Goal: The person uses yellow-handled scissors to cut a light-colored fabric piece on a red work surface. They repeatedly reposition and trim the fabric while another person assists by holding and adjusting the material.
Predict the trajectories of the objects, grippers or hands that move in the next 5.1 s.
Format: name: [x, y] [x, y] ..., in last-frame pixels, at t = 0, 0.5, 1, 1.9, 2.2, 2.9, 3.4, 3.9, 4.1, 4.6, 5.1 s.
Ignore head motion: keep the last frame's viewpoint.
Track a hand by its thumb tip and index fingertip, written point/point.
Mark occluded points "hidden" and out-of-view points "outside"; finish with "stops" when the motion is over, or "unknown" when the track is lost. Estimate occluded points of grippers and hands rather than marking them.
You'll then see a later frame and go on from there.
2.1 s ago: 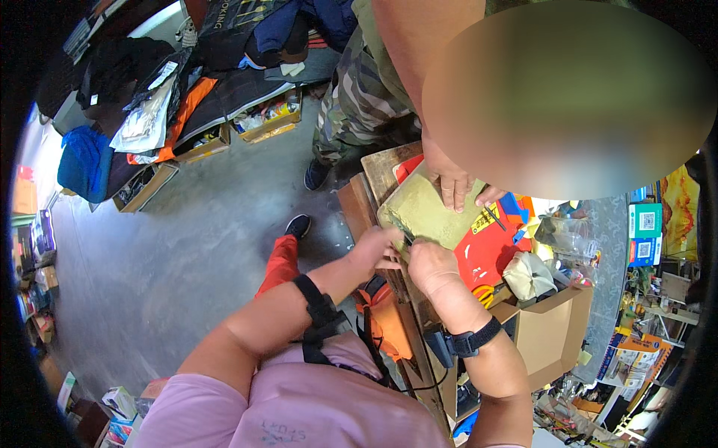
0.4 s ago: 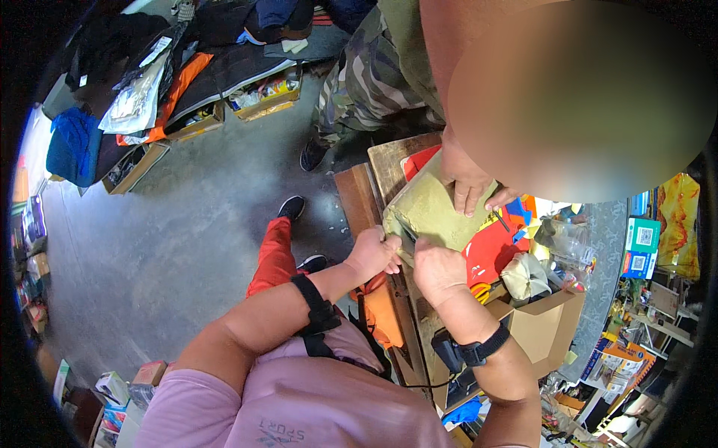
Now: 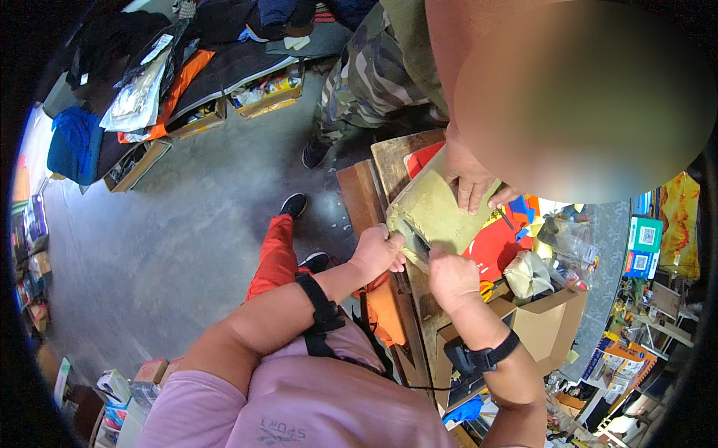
slim metal knife: [421, 242] [432, 257] [437, 269] [430, 275] [419, 258] [415, 250] [420, 259] [423, 266] [422, 266] [419, 262] [411, 255]
left hand: [401, 235]/[395, 243] [396, 235]/[393, 242] [402, 240]/[399, 249] [393, 249]/[392, 254] [391, 248]/[389, 255] [387, 245]/[386, 251] [384, 242]/[380, 246] [381, 229]/[376, 235] [378, 228]/[373, 235] [377, 231]/[372, 235] [377, 242]/[373, 241]
right hand: [434, 262]/[436, 258] [445, 276]/[447, 275] [452, 290]/[454, 288] [442, 299]/[443, 290] [427, 278]/[431, 271] [422, 273]/[425, 268] [428, 283]/[432, 273] [428, 283]/[429, 277] [428, 281]/[427, 276] [424, 279]/[425, 272] [418, 275]/[419, 268]

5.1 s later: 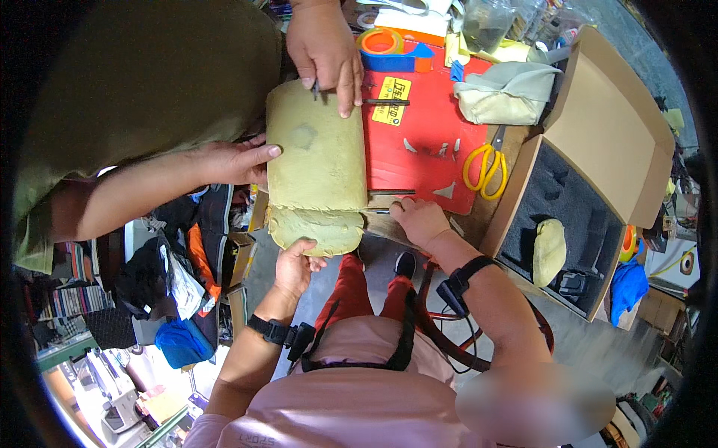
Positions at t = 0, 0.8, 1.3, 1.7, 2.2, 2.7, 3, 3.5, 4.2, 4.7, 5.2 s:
slim metal knife: [380, 211] [349, 215] [452, 188] [454, 218] [385, 196] [372, 191] [390, 184] [422, 171] [435, 163] [471, 156] [416, 190]
large khaki fabric piece: [315, 148] [306, 142] [333, 144] [352, 136] stops
oval khaki fabric end piece: [315, 231] [304, 228] [368, 225] [391, 197] [390, 199] [394, 199] [393, 197] [396, 196] [396, 195] [389, 196] [384, 246]
left hand: [310, 241]/[317, 240] [329, 240]/[309, 223] [388, 255]/[360, 239] [374, 233]/[359, 223] [389, 207]/[375, 200] [392, 209]/[382, 204] [389, 210]/[381, 206] [388, 213]/[380, 206] [381, 218]/[376, 206] [373, 219]/[368, 209] [369, 259]/[359, 260]
right hand: [406, 218]/[403, 211] [365, 225]/[372, 220] [471, 217]/[475, 219] [476, 242]/[484, 240] [402, 201]/[411, 193] [394, 183]/[389, 178] [413, 177]/[407, 173] [446, 164]/[440, 161] [465, 153]/[459, 150] [491, 154]/[488, 151] [442, 189]/[443, 182]

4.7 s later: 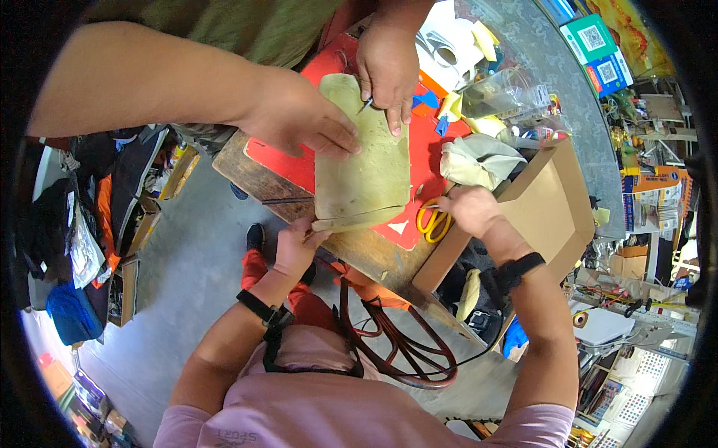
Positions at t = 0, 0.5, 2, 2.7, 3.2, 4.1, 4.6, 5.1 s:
slim metal knife: [433, 205] [395, 227] [335, 217] [360, 214] [364, 212] [389, 223] [363, 216] [360, 226]
oval khaki fabric end piece: [357, 220] [335, 263] [346, 246] stops
left hand: [328, 235]/[323, 223] [311, 270]/[296, 268] [343, 182]/[365, 165] [348, 190]/[369, 171] stops
right hand: [451, 210]/[449, 206] [420, 233]/[422, 228] [362, 216]/[368, 214] [389, 217]/[384, 213] [390, 217]/[389, 212] [413, 230]/[415, 225] [383, 224]/[389, 219] [387, 234]/[388, 227]

